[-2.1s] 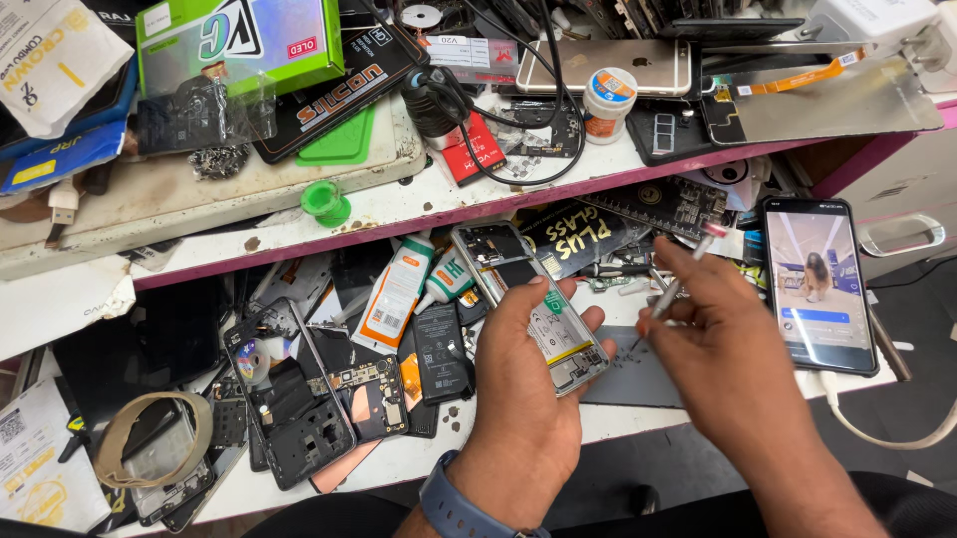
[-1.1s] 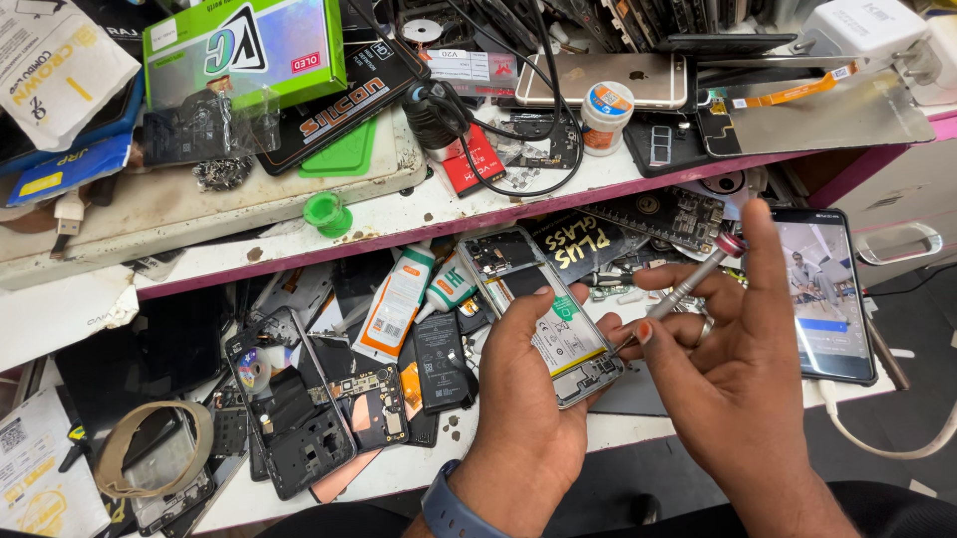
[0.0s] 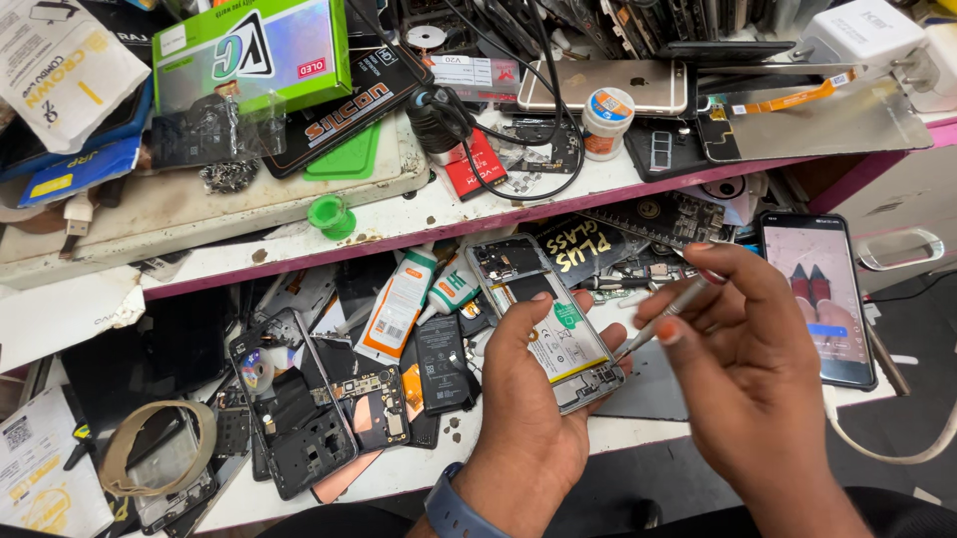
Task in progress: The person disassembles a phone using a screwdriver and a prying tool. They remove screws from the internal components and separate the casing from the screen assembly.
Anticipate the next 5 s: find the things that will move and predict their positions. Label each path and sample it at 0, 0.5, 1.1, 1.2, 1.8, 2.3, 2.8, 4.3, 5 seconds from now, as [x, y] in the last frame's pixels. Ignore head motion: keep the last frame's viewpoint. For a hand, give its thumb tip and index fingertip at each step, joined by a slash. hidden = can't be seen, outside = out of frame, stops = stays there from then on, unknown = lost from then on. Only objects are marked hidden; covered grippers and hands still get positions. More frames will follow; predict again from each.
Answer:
silver screwdriver with pink cap: [668, 314] [675, 317] [683, 312] [684, 311] [689, 316] [672, 307] [673, 310] [687, 313] [650, 332]
left hand: [539, 304]/[571, 299] [543, 299]/[563, 292] [547, 298]/[566, 295] [546, 297]/[567, 295] [549, 299]/[571, 291] [536, 306]/[547, 294] [538, 303]/[548, 287] [541, 298]/[561, 294] [549, 298]/[577, 286]
right hand: [661, 326]/[692, 250] [673, 322]/[719, 258] [687, 319]/[724, 244] [676, 315]/[729, 243] [695, 322]/[771, 241] [651, 341]/[673, 249] [641, 355]/[703, 240] [677, 324]/[778, 230] [655, 355]/[667, 272]

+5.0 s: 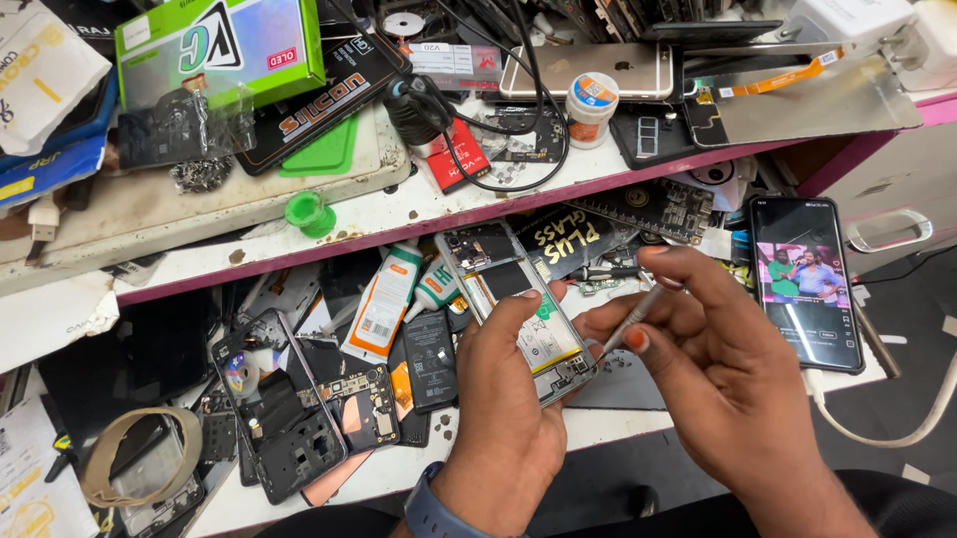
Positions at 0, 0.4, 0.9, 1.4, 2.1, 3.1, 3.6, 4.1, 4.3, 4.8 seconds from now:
silver screwdriver with pink cap: [632, 317] [659, 309] [650, 307] [662, 307] [659, 303] [673, 279] [664, 280] [656, 284] [652, 285] [648, 300]
right hand: [638, 340]/[648, 255] [651, 325]/[677, 249] [651, 316]/[658, 244] [668, 310]/[689, 236] [646, 314]/[686, 226] [646, 303]/[663, 236] [634, 331]/[652, 226] [629, 318]/[643, 238] [628, 320]/[638, 242] [619, 330]/[624, 266]

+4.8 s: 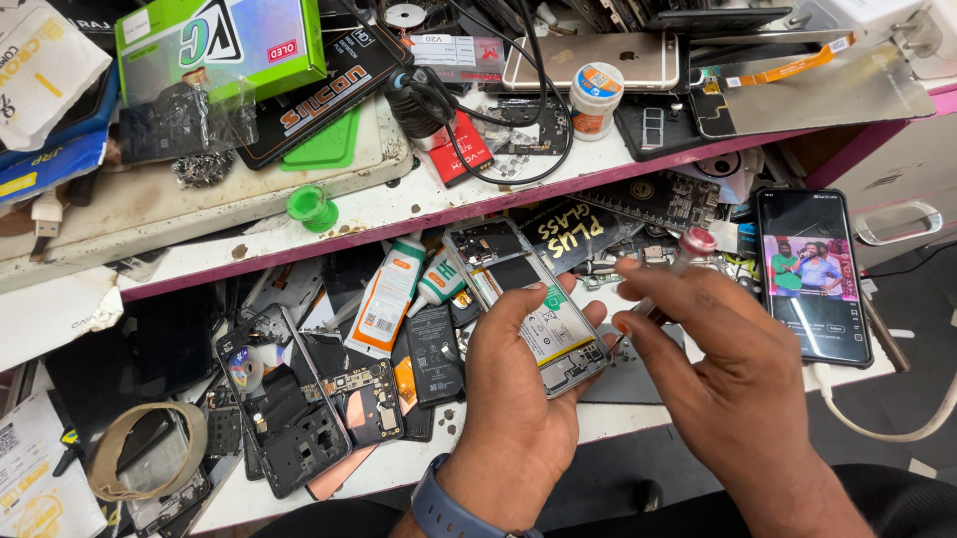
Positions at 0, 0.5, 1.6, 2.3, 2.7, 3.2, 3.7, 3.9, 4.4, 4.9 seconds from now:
silver screwdriver with pink cap: [655, 296] [656, 305] [667, 298] [706, 282] [656, 296] [648, 305] [649, 312] [654, 304] stops
right hand: [624, 326]/[630, 261] [650, 321]/[679, 229] [669, 306]/[701, 215] [701, 293]/[738, 217] [654, 317]/[712, 207] [640, 321]/[675, 233] [625, 325]/[659, 246] [635, 330]/[676, 239] [638, 317]/[680, 231] [643, 314]/[682, 227]

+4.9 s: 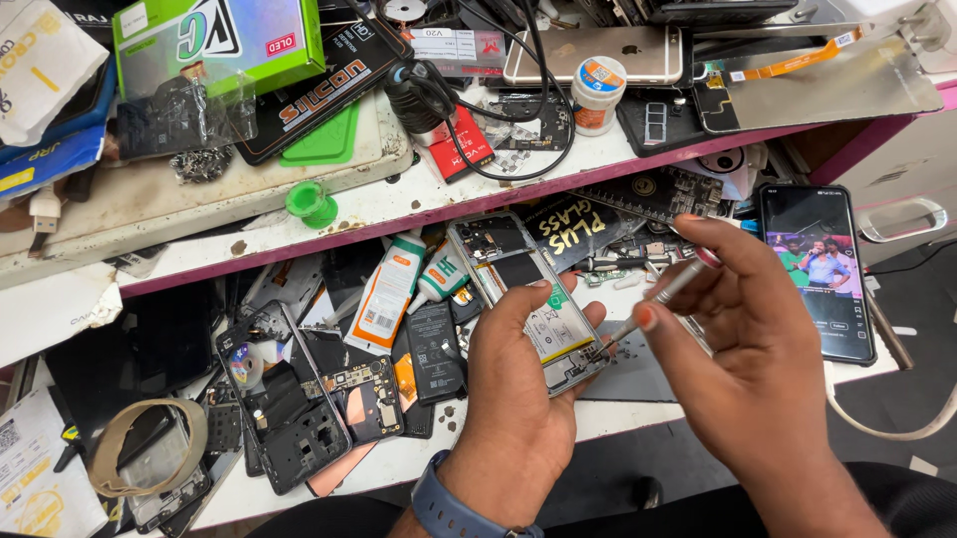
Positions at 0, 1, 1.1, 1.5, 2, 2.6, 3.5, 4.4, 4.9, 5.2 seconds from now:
silver screwdriver with pink cap: [658, 300] [662, 295] [664, 293] [666, 287] [675, 288] [657, 278] [692, 244] [648, 266] stops
metal tweezers: [661, 280] [661, 280] [661, 280] [661, 280] [661, 280] [661, 280] [661, 280] [670, 283] [706, 269] [737, 263]
left hand: [539, 290]/[556, 280] [536, 291]/[561, 277] [536, 290]/[559, 277] [539, 287]/[559, 276] [539, 288]/[562, 273] [532, 283]/[538, 268] [533, 283]/[539, 266] [536, 281]/[546, 275] stops
right hand: [645, 311]/[685, 222] [648, 311]/[692, 212] [653, 311]/[692, 214] [656, 310]/[704, 203] [676, 306]/[725, 195] [629, 339]/[651, 223] [693, 299]/[706, 216] [682, 305]/[699, 289] [703, 272]/[724, 262] [691, 275]/[707, 238]

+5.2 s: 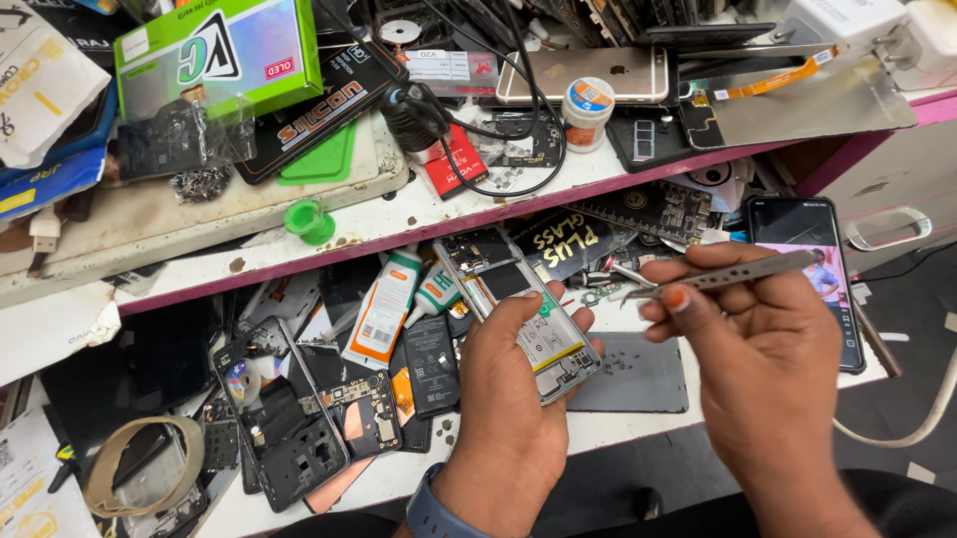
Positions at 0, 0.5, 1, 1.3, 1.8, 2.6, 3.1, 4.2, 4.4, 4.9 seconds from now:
metal tweezers: [724, 276] [678, 300] [673, 306] [669, 314] [707, 306] [696, 312] [705, 304] [664, 307] [729, 279] [654, 316]
left hand: [530, 298]/[548, 285] [528, 292]/[541, 286] [528, 292]/[542, 285] [523, 297]/[539, 290] [535, 304]/[550, 290] [531, 295]/[553, 283] [531, 294]/[546, 290] [520, 293]/[520, 288] [517, 294]/[515, 288] [524, 294]/[523, 287]
right hand: [681, 287]/[695, 251] [649, 313]/[657, 300] [644, 320]/[653, 309] [643, 324]/[650, 315] [664, 315]/[666, 311] [658, 328]/[659, 319] [668, 310]/[668, 305] [645, 314]/[649, 300] [691, 298]/[718, 232] [680, 338]/[671, 311]

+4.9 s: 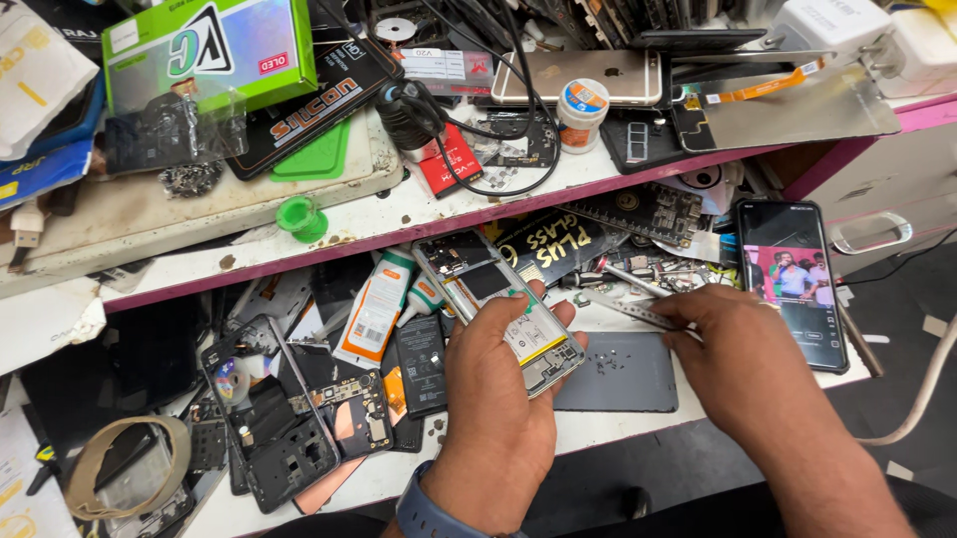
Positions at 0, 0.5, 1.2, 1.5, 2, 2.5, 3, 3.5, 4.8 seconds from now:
opened phone with exposed battery: [501, 311] [501, 311] [501, 312] [499, 315] [501, 313] [498, 308] [529, 313] [578, 318] [601, 336]
small thin prying tool: hidden hidden [640, 308] [639, 308] [650, 321] [661, 334] [673, 347] [699, 307] [700, 301]
left hand: [515, 292]/[514, 286] [514, 294]/[515, 288] [515, 293]/[519, 285] [512, 296]/[514, 287] [516, 296]/[520, 289] [517, 291]/[515, 285] [538, 300]/[554, 286] [551, 293]/[574, 277] [580, 289]/[610, 289]
right hand: [668, 336]/[659, 311] [666, 326]/[660, 301] [656, 313]/[645, 297] [641, 322]/[640, 294] [643, 307]/[654, 298] [679, 351]/[688, 360] [677, 361]/[683, 362] [717, 316]/[719, 304] [714, 318]/[705, 311]

